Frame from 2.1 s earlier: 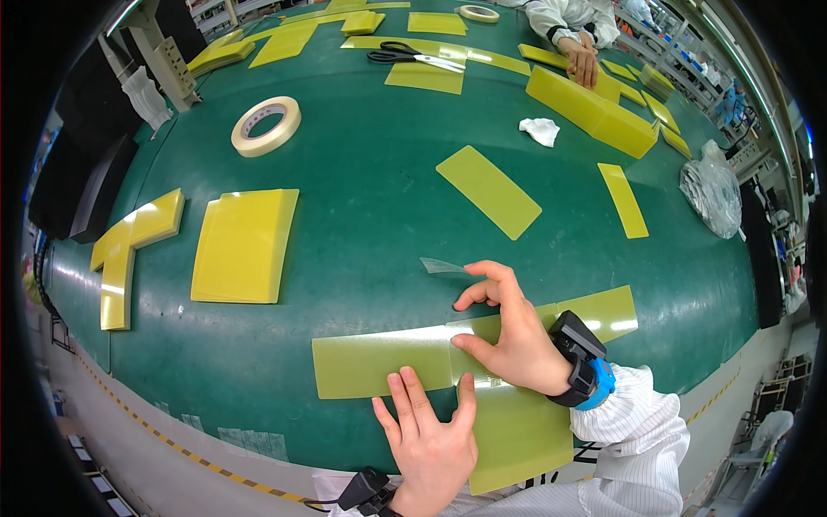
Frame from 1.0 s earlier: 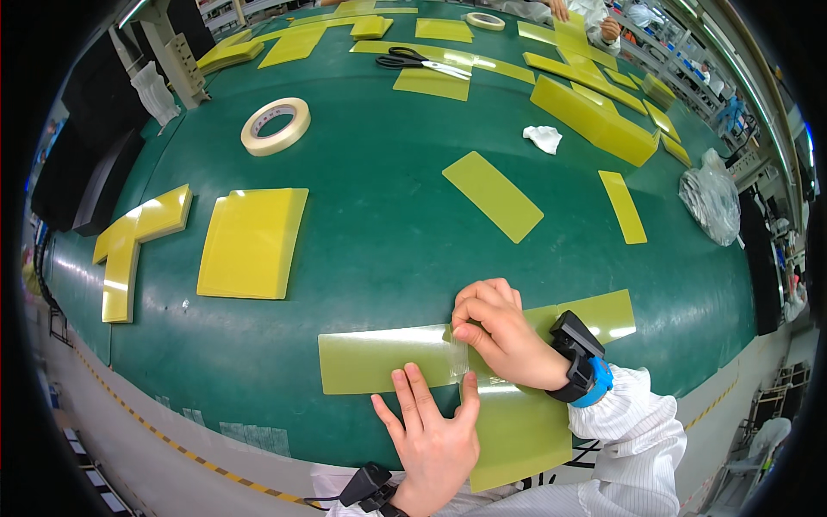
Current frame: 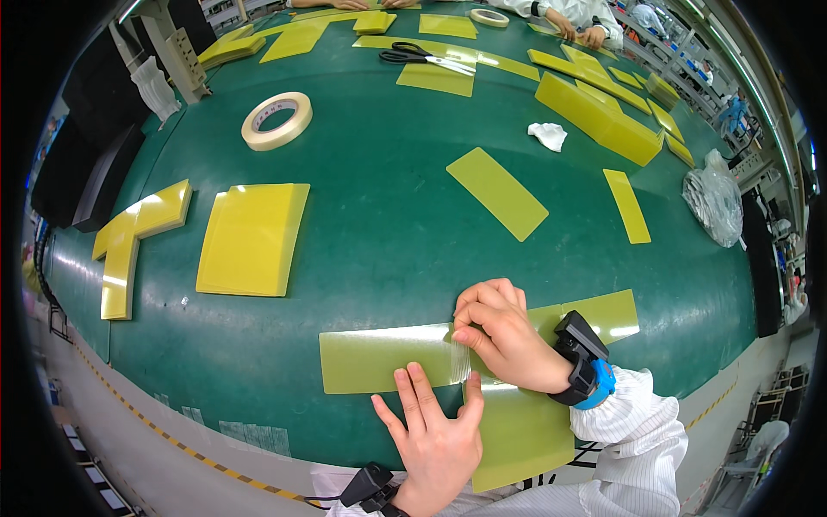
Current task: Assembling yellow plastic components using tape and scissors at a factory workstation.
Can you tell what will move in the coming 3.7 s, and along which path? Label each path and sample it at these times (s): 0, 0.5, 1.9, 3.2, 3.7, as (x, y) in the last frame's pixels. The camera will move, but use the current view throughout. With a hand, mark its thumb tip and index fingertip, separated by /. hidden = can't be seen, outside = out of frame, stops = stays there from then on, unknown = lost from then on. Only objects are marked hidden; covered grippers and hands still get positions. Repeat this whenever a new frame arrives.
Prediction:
long clear tape strip: (459, 358) (465, 350) (168, 444) (222, 432) (213, 436)
left hand: (462, 410)/(470, 380) (475, 403)/(479, 369) (473, 366)/(448, 343) (482, 358)/(449, 337) (486, 356)/(452, 335)
right hand: (455, 335)/(463, 335) (474, 329)/(478, 327) (177, 412)/(194, 398) (230, 405)/(234, 399) (225, 408)/(217, 365)

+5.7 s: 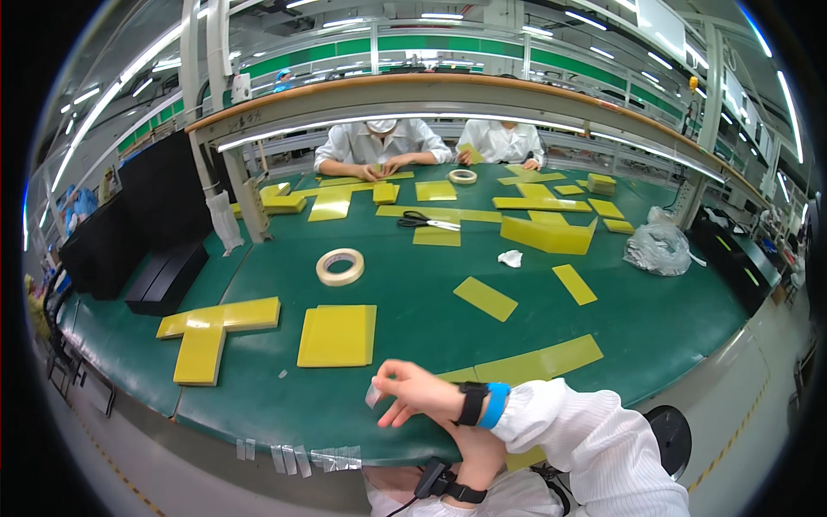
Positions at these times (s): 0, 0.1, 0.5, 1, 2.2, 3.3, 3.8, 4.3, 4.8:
short clear tape strip: (373, 396) (403, 376) (469, 372) (468, 365) (481, 330) (481, 338) (480, 338) (480, 338) hidden
left hand: (447, 415)/(472, 391) (496, 413)/(480, 392) (492, 417)/(485, 396) (493, 427)/(489, 405) (498, 431)/(495, 408) (495, 435)/(494, 409) (490, 429)/(465, 408) unknown
right hand: (374, 383)/(379, 387) (403, 359)/(410, 362) (478, 372)/(466, 358) (472, 358)/(463, 358) (503, 386)/(489, 334) (501, 388)/(489, 339) stops

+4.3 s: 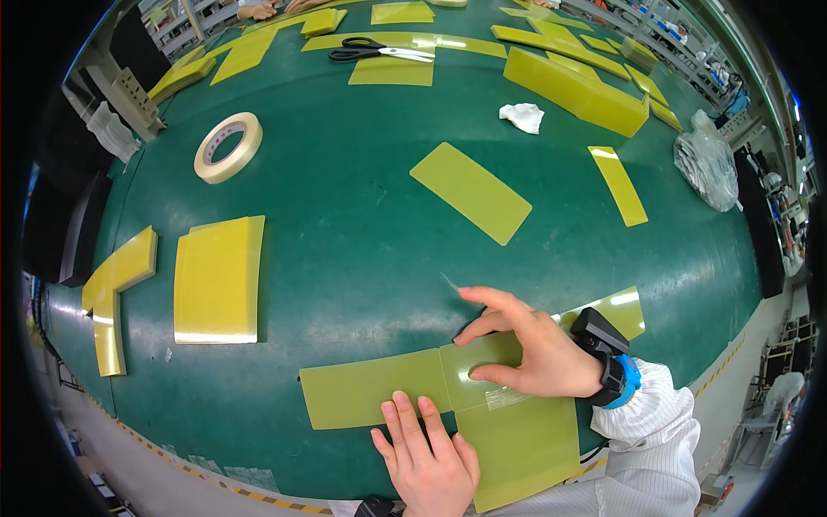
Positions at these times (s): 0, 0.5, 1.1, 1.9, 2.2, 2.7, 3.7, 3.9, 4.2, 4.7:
short clear tape strip: (450, 282) hidden hidden (450, 283) (451, 283) (440, 325) (450, 387) (450, 390) (451, 388) hidden

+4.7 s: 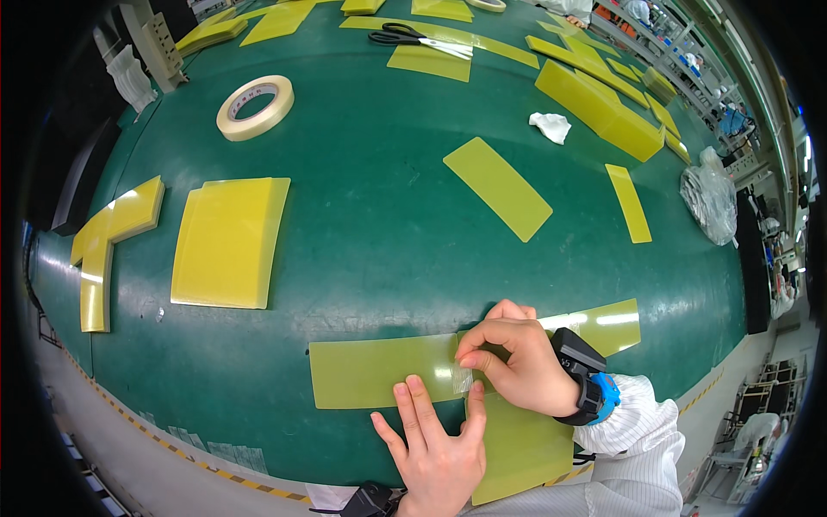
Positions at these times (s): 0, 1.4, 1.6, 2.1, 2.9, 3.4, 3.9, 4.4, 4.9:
T-shaped yellow plastic assembly: (507, 407) (507, 407) (507, 407) (507, 407) (507, 407) (515, 383) (511, 404) outside hidden
left hand: (469, 427)/(477, 386) (459, 420)/(470, 386) (454, 422)/(473, 385) (450, 415)/(471, 377) (433, 447)/(437, 428) (474, 460)/(474, 443) (465, 450)/(475, 431) outside unknown

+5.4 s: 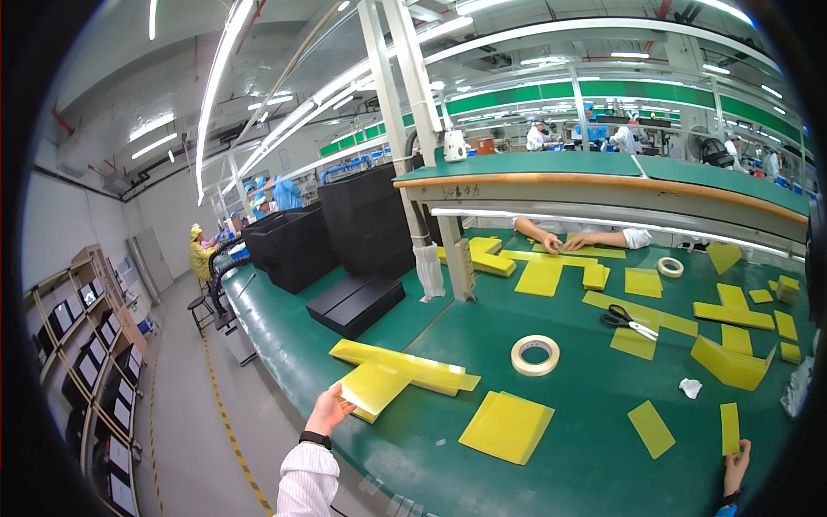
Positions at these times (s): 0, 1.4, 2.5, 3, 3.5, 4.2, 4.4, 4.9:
T-shaped yellow plastic assembly: (390, 372) (385, 369) (386, 371) (386, 384) (522, 473) (635, 503) (648, 504) outside
left hand: (338, 384)/(348, 381) (383, 414)/(355, 384) (383, 417)/(358, 389) (365, 432)/(365, 412) outside outside outside (538, 513)/(549, 486)
right hand: (732, 455)/(741, 441) (743, 460)/(751, 447) (742, 459)/(749, 447) (730, 458)/(733, 452) (689, 480)/(694, 467) (708, 484)/(696, 475) (725, 475)/(705, 463) unknown

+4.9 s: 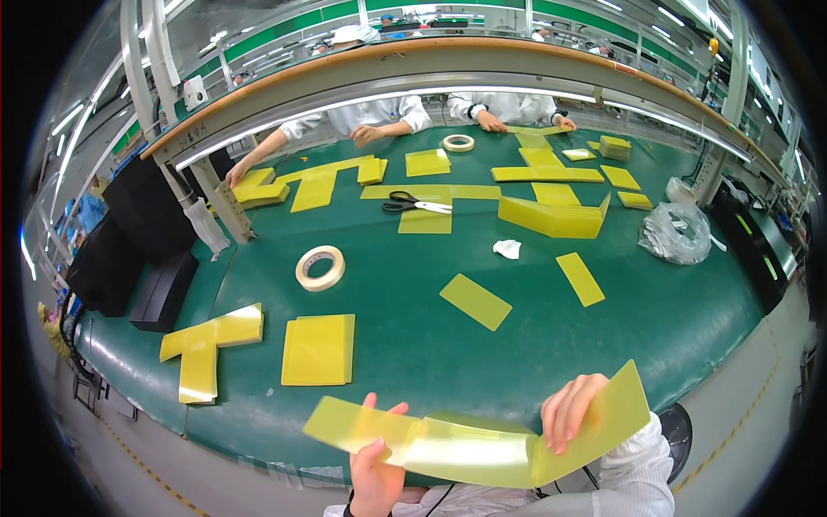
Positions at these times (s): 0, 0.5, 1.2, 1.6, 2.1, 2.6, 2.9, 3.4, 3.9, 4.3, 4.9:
T-shaped yellow plastic assembly: (476, 446) (485, 463) (488, 456) (472, 444) (471, 440) (470, 443) (471, 442) (474, 440) (473, 440) (469, 425) (465, 416)
left hand: (372, 436)/(380, 400) (421, 496)/(392, 465) (446, 462)/(433, 434) (461, 481)/(406, 426) (407, 487)/(393, 425) (424, 487)/(403, 427) (425, 482)/(396, 429) (430, 484)/(406, 429) (427, 481)/(410, 429) (415, 448)/(402, 404) (409, 426)/(404, 390)
right hand: (605, 441)/(576, 449) (578, 433)/(558, 412) (576, 418)/(550, 397) (525, 430)/(514, 396) (512, 451)/(513, 398) (503, 453)/(508, 403) (504, 449)/(511, 402) (503, 457)/(515, 413) (519, 454)/(526, 404) (516, 432)/(512, 380) (512, 411)/(507, 368)

